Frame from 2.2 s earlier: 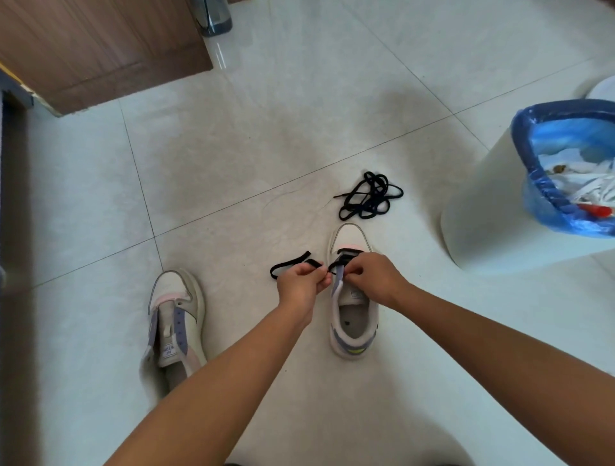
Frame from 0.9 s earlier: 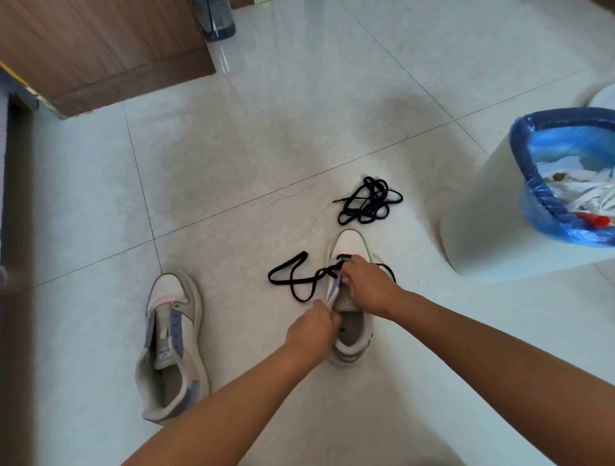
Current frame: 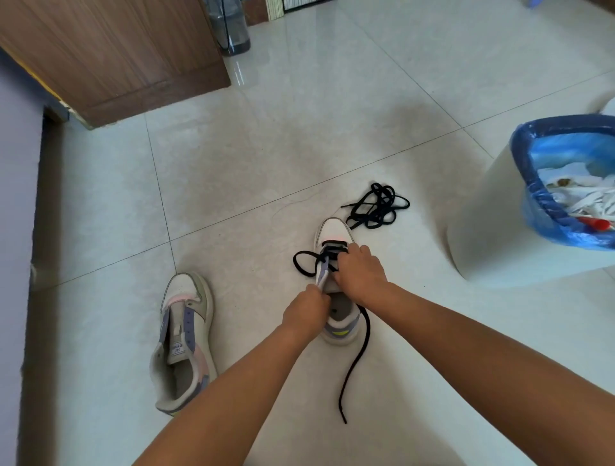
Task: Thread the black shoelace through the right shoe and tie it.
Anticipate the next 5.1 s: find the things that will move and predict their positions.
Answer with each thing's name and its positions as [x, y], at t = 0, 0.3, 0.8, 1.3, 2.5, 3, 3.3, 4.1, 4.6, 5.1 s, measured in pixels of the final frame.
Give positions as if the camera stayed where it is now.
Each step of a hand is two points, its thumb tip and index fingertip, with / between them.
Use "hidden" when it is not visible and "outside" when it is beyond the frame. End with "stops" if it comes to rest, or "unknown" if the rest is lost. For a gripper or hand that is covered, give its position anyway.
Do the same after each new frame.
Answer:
white sneaker with lavender trim: [334, 282] [336, 283] [336, 279] [336, 285] [345, 318] [345, 326] [346, 328] stops
black shoelace: [331, 252] [332, 252] [334, 254] [332, 256] [353, 292] [349, 297] [343, 298] stops
left hand: [321, 292]/[314, 297] [322, 291]/[316, 297] [321, 294]/[318, 300] [325, 299]/[322, 308] [342, 289]/[342, 286] [334, 298]/[339, 307] [329, 302]/[338, 310] [329, 308]/[335, 315] [333, 312]/[335, 320] [331, 309]/[336, 314]
right hand: [340, 269]/[342, 261] [345, 297]/[343, 285] [341, 277]/[346, 277] [338, 272]/[340, 270] [358, 308]/[368, 315] [344, 322]/[348, 313] [341, 306]/[336, 313] [344, 315]/[345, 318] [343, 311]/[338, 310] [340, 312]/[337, 312]

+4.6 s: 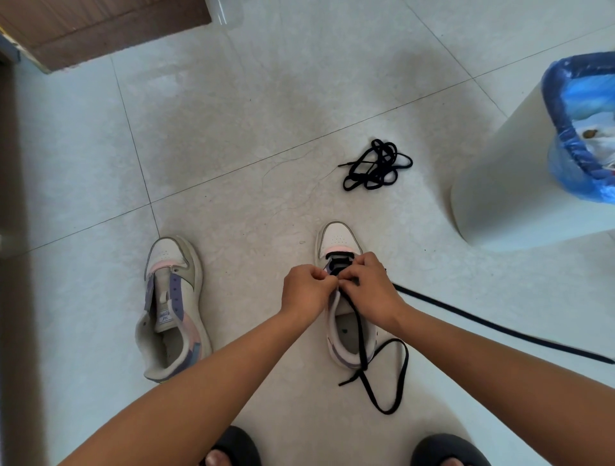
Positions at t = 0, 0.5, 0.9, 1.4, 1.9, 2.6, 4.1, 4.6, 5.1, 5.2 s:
white sneaker with lavender trim: [344, 297] [343, 297] [341, 297] [348, 297] [349, 297] [336, 294] [329, 288] [332, 290] [334, 295] [337, 298]
black shoelace: [338, 262] [338, 262] [337, 265] [343, 265] [346, 267] [347, 275] [354, 265] [348, 257] [365, 270] [380, 274]
left hand: [330, 277]/[332, 285] [328, 274]/[334, 279] [332, 288]/[328, 281] [332, 308]/[325, 308] [338, 289]/[347, 259] [334, 269]/[335, 259] [330, 265]/[329, 260] [332, 257]/[325, 265] [356, 242]/[347, 240] [381, 240]/[370, 237]
right hand: [341, 276]/[335, 275] [338, 277]/[334, 276] [341, 278]/[341, 278] [347, 286]/[349, 279] [359, 275]/[369, 281] [412, 306]/[411, 317] [577, 340]/[581, 345] outside [453, 340]/[464, 333] [416, 320]/[421, 315]

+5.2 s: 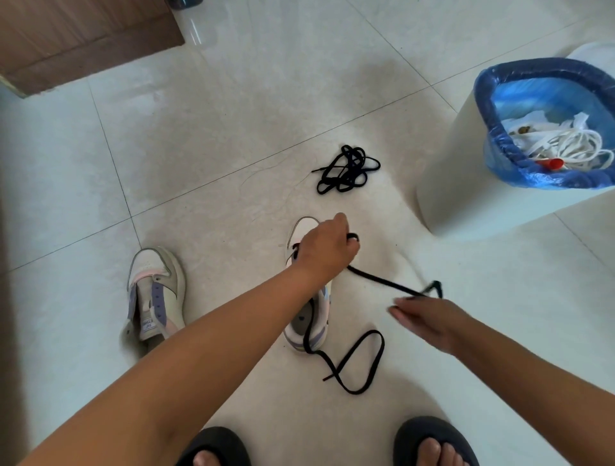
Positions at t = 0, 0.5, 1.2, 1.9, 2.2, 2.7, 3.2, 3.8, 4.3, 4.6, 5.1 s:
white sneaker with lavender trim: [314, 293] [308, 284] [308, 284] [307, 273] [323, 261] [328, 261] [332, 264] [335, 264] [334, 262] [334, 262] [323, 265]
black shoelace: [352, 268] [312, 255] [311, 254] [303, 254] [325, 248] [331, 233] [332, 248] [333, 238] [333, 239] [331, 244] [322, 253]
left hand: [351, 237]/[341, 234] [304, 271]/[305, 275] [310, 262]/[312, 260] [288, 279]/[291, 282] [196, 372]/[208, 373] [327, 247]/[325, 250] [255, 374]/[252, 365] [332, 253]/[327, 252] [336, 252]/[329, 253] [327, 268]/[326, 272] [329, 285]/[318, 302]
right hand: [388, 308]/[393, 304] [325, 262]/[329, 263] [315, 262]/[320, 272] [328, 271]/[336, 275] [342, 260]/[349, 263] [336, 264]/[349, 260] [342, 265]/[354, 263] [343, 241]/[347, 244] [341, 261]/[350, 253] [342, 266]/[349, 262] [338, 274]/[342, 290]

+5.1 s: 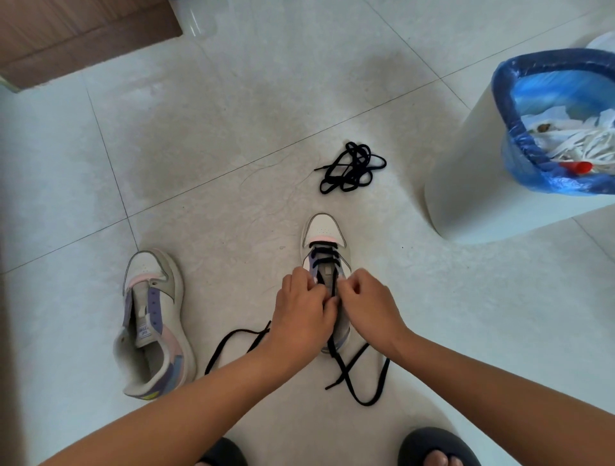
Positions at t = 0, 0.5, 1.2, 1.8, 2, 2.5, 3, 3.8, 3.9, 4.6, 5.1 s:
white sneaker with lavender trim: [327, 281] [326, 309] stops
black shoelace: [325, 258] [323, 261] [328, 267] [328, 267] [328, 265] [327, 259] [329, 274] [345, 290] [352, 288] [329, 276] [330, 275]
left hand: [332, 294]/[320, 311] [315, 288]/[307, 306] [324, 280]/[336, 315] [270, 260]/[266, 274] [278, 268]/[274, 284] [323, 265]/[311, 270] [313, 264]/[302, 281] outside unknown
right hand: [341, 281]/[346, 298] [333, 289]/[323, 305] [331, 285]/[328, 310] [396, 270]/[391, 276] [392, 282]/[404, 298] [328, 270]/[348, 275] [351, 275]/[360, 291] unknown

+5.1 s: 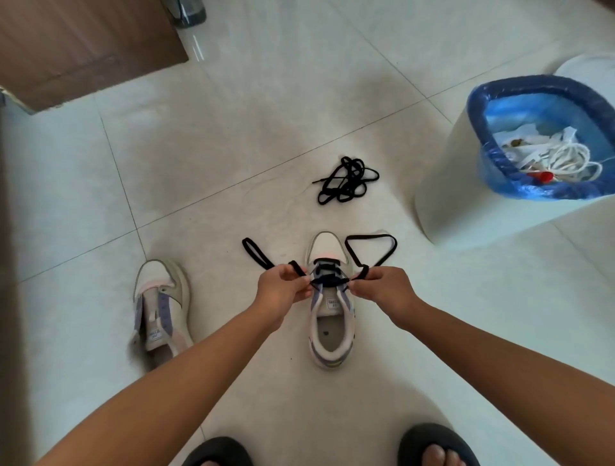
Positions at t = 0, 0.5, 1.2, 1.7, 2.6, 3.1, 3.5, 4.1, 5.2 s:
white sneaker with lavender trim: [331, 299] [331, 299] [328, 310] [326, 314] [322, 312] [302, 289] [302, 288] [303, 290] [295, 285]
black shoelace: [329, 279] [327, 280] [327, 287] [325, 290] [313, 283] [310, 269] [305, 268] [302, 270] [304, 264]
left hand: [306, 278]/[305, 274] [307, 287]/[308, 280] [325, 312]/[318, 307] [318, 309]/[320, 301] [317, 305]/[305, 293] [298, 304]/[293, 312] stops
right hand: [349, 286]/[350, 282] [344, 287]/[351, 290] [348, 296]/[351, 309] [349, 312]/[349, 315] [345, 319]/[338, 306] [403, 431]/[405, 425] [313, 282]/[317, 278] [317, 286]/[318, 292] [314, 284]/[317, 295]

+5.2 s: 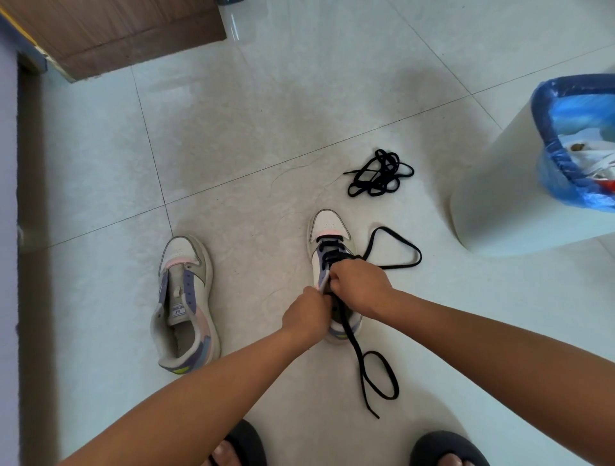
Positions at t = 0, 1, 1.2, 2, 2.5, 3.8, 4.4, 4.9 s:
white sneaker with lavender trim: [333, 276] [339, 278] [336, 278] [333, 281] [334, 282] [338, 283] [357, 271] [352, 279]
black shoelace: [332, 256] [341, 256] [336, 256] [330, 260] [332, 260] [340, 261] [356, 258] [363, 262]
left hand: [324, 292]/[314, 301] [328, 259]/[330, 264] [321, 254]/[321, 262] [323, 266]/[324, 273] [317, 269]/[321, 274] [335, 281]/[332, 281] [218, 283]/[215, 293] [325, 301]/[333, 284]
right hand: [340, 277]/[343, 288] [351, 264]/[354, 262] [348, 263]/[347, 262] [332, 278]/[333, 273] [333, 273]/[330, 272] [346, 279]/[348, 278] [376, 269]/[383, 270] [360, 282]/[371, 274]

